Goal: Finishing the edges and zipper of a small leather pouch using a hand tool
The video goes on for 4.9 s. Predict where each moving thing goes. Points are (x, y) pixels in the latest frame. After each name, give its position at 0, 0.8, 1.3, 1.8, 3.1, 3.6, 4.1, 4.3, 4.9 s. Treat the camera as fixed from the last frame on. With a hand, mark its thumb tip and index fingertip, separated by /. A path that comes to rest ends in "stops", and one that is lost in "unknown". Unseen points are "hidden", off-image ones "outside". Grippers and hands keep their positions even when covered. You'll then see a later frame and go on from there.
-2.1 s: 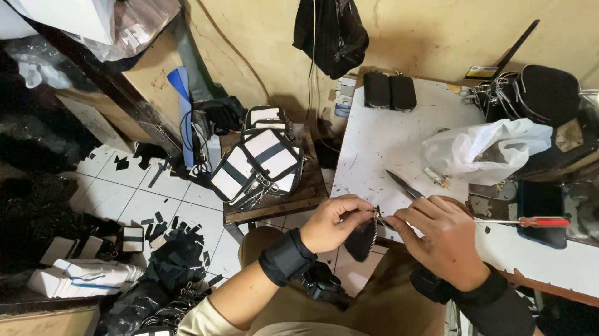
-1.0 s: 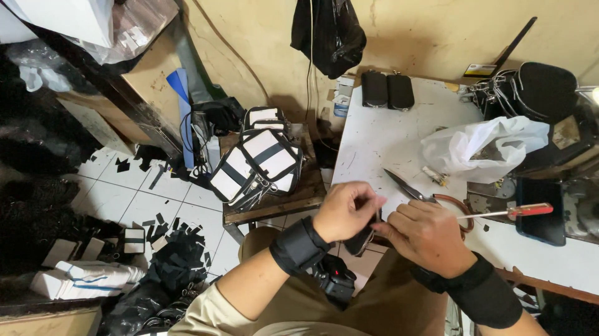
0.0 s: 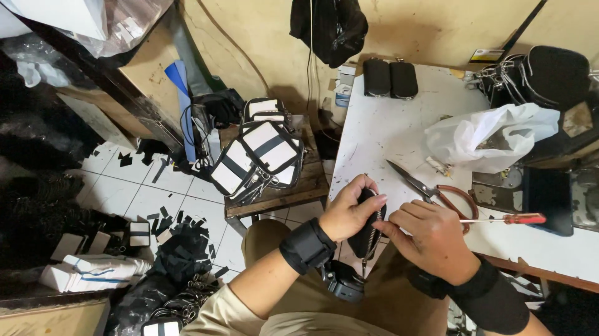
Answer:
black leather zipper pouch: (367, 229) (373, 207) (372, 207) (376, 204) (363, 200) (357, 200) (367, 208) (370, 211) (366, 203)
red-handled screwdriver: (504, 220) (510, 233) (510, 239) (518, 240) (526, 231) (481, 247) (489, 232) (478, 231) (534, 238)
left hand: (384, 196)/(376, 197) (390, 224)/(381, 167) (390, 225)/(381, 172) (387, 216)/(377, 163) (373, 190)/(356, 166) (364, 181)/(348, 166) (377, 192)/(365, 177) (380, 195)/(371, 182) (378, 191)/(361, 174)
right hand: (377, 222)/(402, 232) (371, 245)/(395, 246) (370, 248)/(394, 248) (373, 245)/(395, 247) (379, 245)/(408, 245) (392, 219)/(402, 202) (392, 216)/(397, 212) (398, 213)/(394, 205) (379, 232)/(388, 216)

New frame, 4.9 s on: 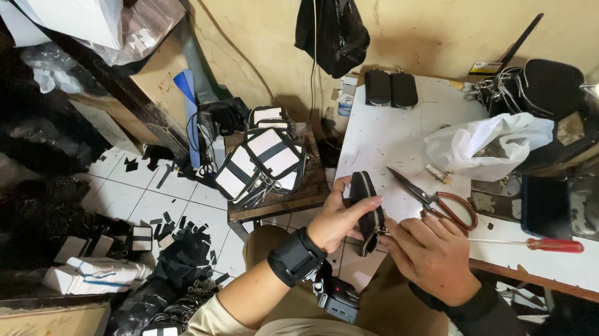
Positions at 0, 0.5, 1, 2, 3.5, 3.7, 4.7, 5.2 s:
black leather zipper pouch: (367, 210) (369, 210) (362, 191) (355, 201) (346, 195) (345, 197) (363, 206) (388, 226)
red-handled screwdriver: (526, 243) (521, 246) (494, 254) (579, 252) (523, 233) stops
left hand: (378, 198)/(362, 181) (382, 202)/(366, 182) (367, 180)/(355, 162) (362, 208)/(348, 167) (341, 191)/(340, 166) (341, 196)/(341, 169) (376, 238)/(354, 168) (376, 243)/(390, 192)
right hand: (379, 238)/(388, 223) (371, 241)/(396, 248) (371, 272)/(380, 265) (476, 201)/(483, 208) (373, 233)/(369, 238) (367, 238)/(371, 238) (381, 246)/(364, 230) (398, 216)/(402, 219)

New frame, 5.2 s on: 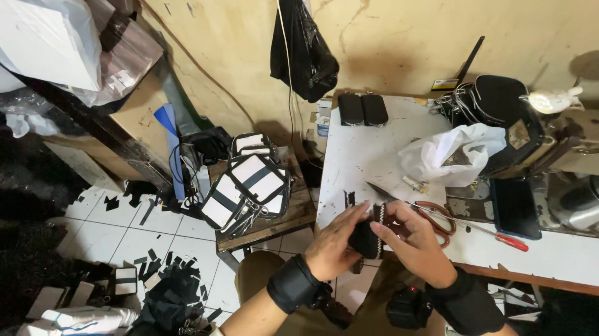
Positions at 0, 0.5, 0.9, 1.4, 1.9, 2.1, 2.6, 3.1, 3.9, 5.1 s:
black leather zipper pouch: (368, 235) (355, 246) (359, 246) (366, 243) (368, 235) (359, 237) (361, 237) (358, 239) (358, 236) (351, 235)
left hand: (360, 253)/(366, 203) (363, 228)/(364, 216) (365, 231)/(363, 217) (360, 229)/(362, 232) (353, 219)/(354, 219) (351, 215)/(353, 215) (355, 220)/(357, 221) (352, 220)/(354, 222) (350, 219)/(354, 220) (355, 209)/(354, 209)
right hand: (375, 224)/(380, 227) (360, 232)/(370, 233) (370, 227)/(362, 209) (370, 223)/(367, 228) (408, 212)/(405, 208) (432, 205)/(432, 200) (429, 201)/(432, 201) (432, 203)/(427, 198) (429, 201)/(427, 200) (384, 221)/(381, 222)

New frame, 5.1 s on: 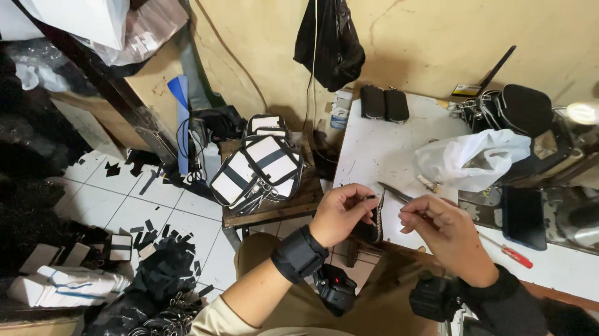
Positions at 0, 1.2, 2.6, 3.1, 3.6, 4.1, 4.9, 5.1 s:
black leather zipper pouch: (370, 227) (373, 233) (375, 235) (376, 241) (382, 231) (394, 223) (396, 225) (398, 228)
small metal zipper slider with ring: (402, 215) (385, 204) (380, 213) (382, 220) (379, 204) (384, 207) (387, 208) (391, 207)
left hand: (377, 202)/(375, 202) (381, 212)/(383, 207) (373, 206)/(375, 210) (378, 215)/(379, 219) (374, 202)/(377, 206) (379, 201)/(383, 209) (381, 207)/(384, 211) (384, 210)/(385, 215)
right hand: (407, 216)/(403, 217) (389, 205)/(387, 198) (385, 212)/(385, 215) (387, 230)/(394, 237) (385, 217)/(400, 210) (386, 219)/(394, 210) (387, 221)/(391, 211) (385, 221)/(388, 211)

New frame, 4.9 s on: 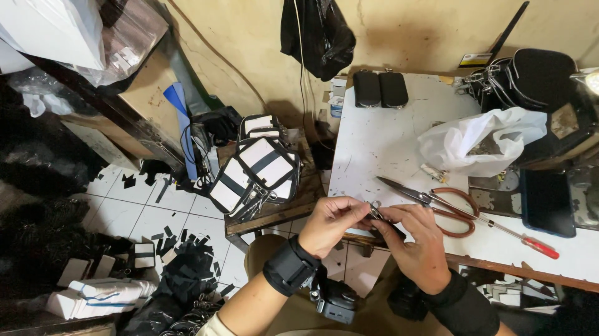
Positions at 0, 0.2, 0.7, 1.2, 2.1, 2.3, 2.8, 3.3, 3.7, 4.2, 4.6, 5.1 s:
black leather zipper pouch: (386, 227) (388, 230) (383, 227) (383, 230) (379, 228) (380, 228) (381, 228) (384, 231) (383, 227) (376, 231) (372, 229) (369, 230)
red-handled screwdriver: (519, 237) (519, 237) (519, 237) (519, 237) (519, 237) (519, 237) (519, 237) (519, 237) (519, 237) (519, 237) (516, 231) (510, 223)
left hand: (368, 209)/(373, 213) (372, 212)/(375, 216) (361, 207)/(373, 212) (363, 210)/(371, 216) (373, 214)/(376, 217) (371, 213)/(375, 216) (369, 213)/(374, 217) (377, 219)/(370, 229) (379, 219)/(376, 221) (371, 202)/(373, 210) (370, 198)/(371, 207) (371, 196)/(366, 209)
right hand: (376, 223)/(379, 212) (373, 223)/(376, 213) (370, 225)/(375, 213) (373, 225)/(375, 214) (378, 228)/(381, 218) (378, 228)/(382, 218) (380, 230)/(381, 220) (380, 227)/(381, 220) (384, 224)/(387, 216) (446, 205)/(448, 197) (449, 206)/(446, 201) (463, 198)/(458, 194)

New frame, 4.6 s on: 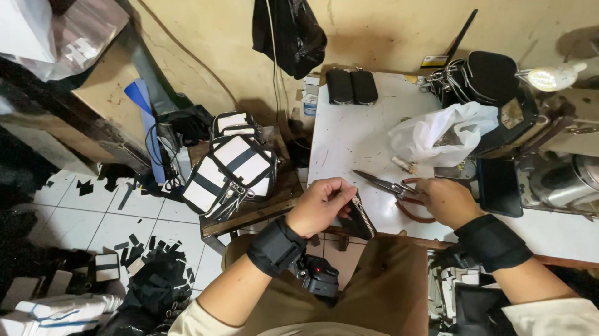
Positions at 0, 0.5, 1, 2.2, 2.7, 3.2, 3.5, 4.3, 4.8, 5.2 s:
black leather zipper pouch: (358, 219) (355, 220) (349, 216) (349, 216) (345, 209) (346, 203) (345, 198) (346, 203) (340, 200) (347, 208)
red-handled screwdriver: (485, 208) (479, 202) (474, 196) (458, 196) (452, 200) (450, 205) (448, 207) (452, 213) (459, 213) (464, 213)
small metal zipper slider with ring: (357, 201) (357, 198) (353, 198) hidden hidden hidden hidden hidden (350, 211) (356, 218)
left hand: (355, 189)/(356, 199) (356, 187)/(352, 200) (355, 185)/(348, 199) (352, 185)/(350, 191) (353, 188)/(345, 193) (351, 182)/(346, 184) (364, 230)/(351, 186) (362, 233)/(352, 193) (350, 226)/(340, 194) (353, 234)/(349, 199)
right hand: (424, 196)/(421, 192) (436, 188)/(431, 184) (396, 198)/(391, 196) (356, 221)/(384, 225) (356, 215)/(380, 219) (352, 222)/(379, 228) (353, 220)/(379, 223) (361, 211)/(383, 221) (406, 186)/(400, 183) (404, 181)/(401, 171)

